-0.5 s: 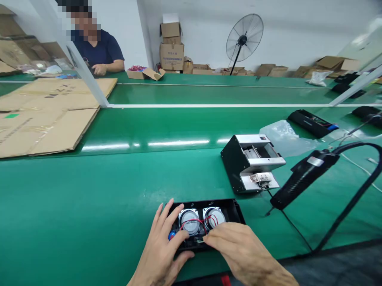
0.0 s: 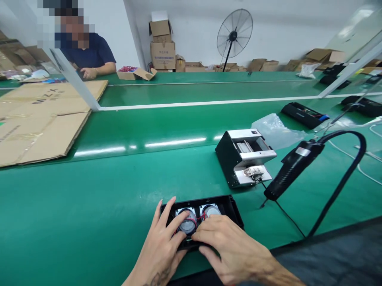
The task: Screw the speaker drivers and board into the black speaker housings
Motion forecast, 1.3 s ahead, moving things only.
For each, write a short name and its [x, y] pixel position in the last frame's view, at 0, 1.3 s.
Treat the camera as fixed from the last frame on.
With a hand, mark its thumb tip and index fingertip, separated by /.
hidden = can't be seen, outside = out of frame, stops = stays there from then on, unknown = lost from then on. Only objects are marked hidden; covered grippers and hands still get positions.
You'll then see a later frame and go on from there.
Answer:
black speaker housing with two drivers: [200, 222] [199, 203]
left hand: [191, 241]/[186, 239] [189, 225]/[176, 214]
right hand: [203, 248]/[192, 246] [190, 219]/[183, 208]

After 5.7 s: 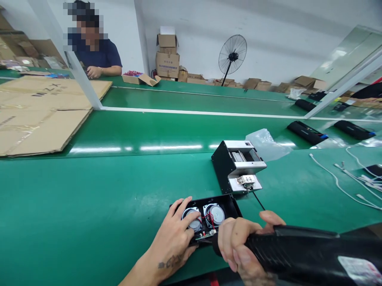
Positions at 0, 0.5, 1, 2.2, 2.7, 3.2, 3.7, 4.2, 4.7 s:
black speaker housing with two drivers: [206, 220] [207, 220] [207, 220] [203, 217] [207, 218] [195, 219] [193, 222] stops
black electric screwdriver: [295, 254] [326, 280] outside hidden hidden [361, 233] [289, 176] [338, 243] hidden
left hand: [201, 248]/[193, 238] [201, 251]/[204, 254] [216, 257]/[211, 248] [197, 234]/[196, 236] [193, 232]/[196, 235] [185, 234]/[184, 237] [210, 243]/[205, 229] [203, 232]/[204, 231] [206, 233]/[204, 231]
right hand: [240, 243]/[264, 214] [299, 251]/outside [293, 278]/[317, 242] unknown

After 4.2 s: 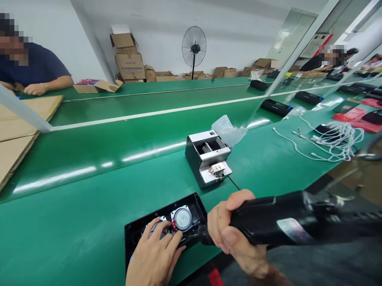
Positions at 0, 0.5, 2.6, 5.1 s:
black electric screwdriver: [266, 222] hidden [247, 223] [240, 214]
left hand: [181, 237]/[183, 235] [181, 238]/[182, 236] [178, 247]/[182, 239] [176, 237]/[183, 244]

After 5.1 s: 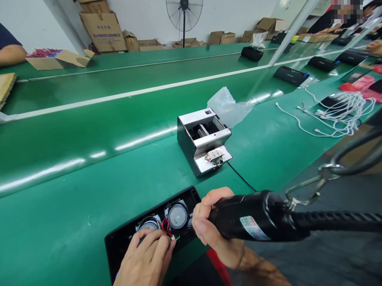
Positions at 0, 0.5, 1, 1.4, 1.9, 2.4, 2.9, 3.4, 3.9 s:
black speaker housing with two drivers: [156, 235] [160, 233] [159, 234] [156, 232] [159, 228] [161, 225] [163, 227] [163, 227] [157, 234]
black electric screwdriver: [245, 217] [281, 226] [292, 222] [301, 219] [274, 201] [263, 198] [255, 197] [272, 194] [301, 270]
small green circuit board: [175, 238] [176, 234] [175, 235] [173, 236] [163, 245] stops
left hand: [165, 245]/[176, 244] [169, 242]/[172, 244] [173, 245]/[171, 243] [170, 242]/[177, 237] unknown
right hand: [196, 219]/[202, 207] [221, 220]/[231, 206] unknown

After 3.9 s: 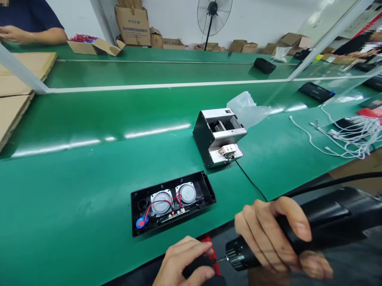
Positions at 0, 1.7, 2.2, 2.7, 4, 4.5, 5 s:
black electric screwdriver: [301, 229] [305, 239] [282, 214] [270, 212] [284, 238] hidden hidden
left hand: [211, 274]/[216, 247] [188, 229]/[184, 217] [181, 213]/[183, 212] [180, 213]/[182, 212] [177, 240]/[187, 236] [181, 242]/[187, 238] [174, 230]/[170, 219]
right hand: [319, 276]/[315, 248] [313, 244]/[325, 229] [231, 203]/[241, 192] [221, 206]/[231, 196] [293, 244]/[284, 215] unknown

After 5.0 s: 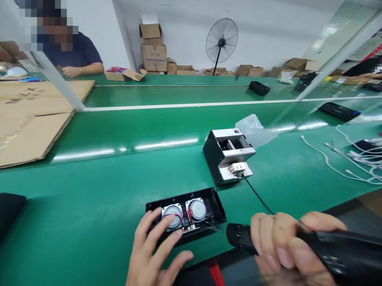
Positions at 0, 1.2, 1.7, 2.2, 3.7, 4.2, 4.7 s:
black electric screwdriver: hidden [272, 250] hidden hidden [255, 225] [265, 227] [316, 226]
left hand: [185, 245]/[182, 233] [179, 228]/[171, 222] [181, 229]/[178, 226] [191, 227]/[198, 220] [192, 225]/[195, 232] [189, 225]/[195, 226] [195, 225]/[198, 225]

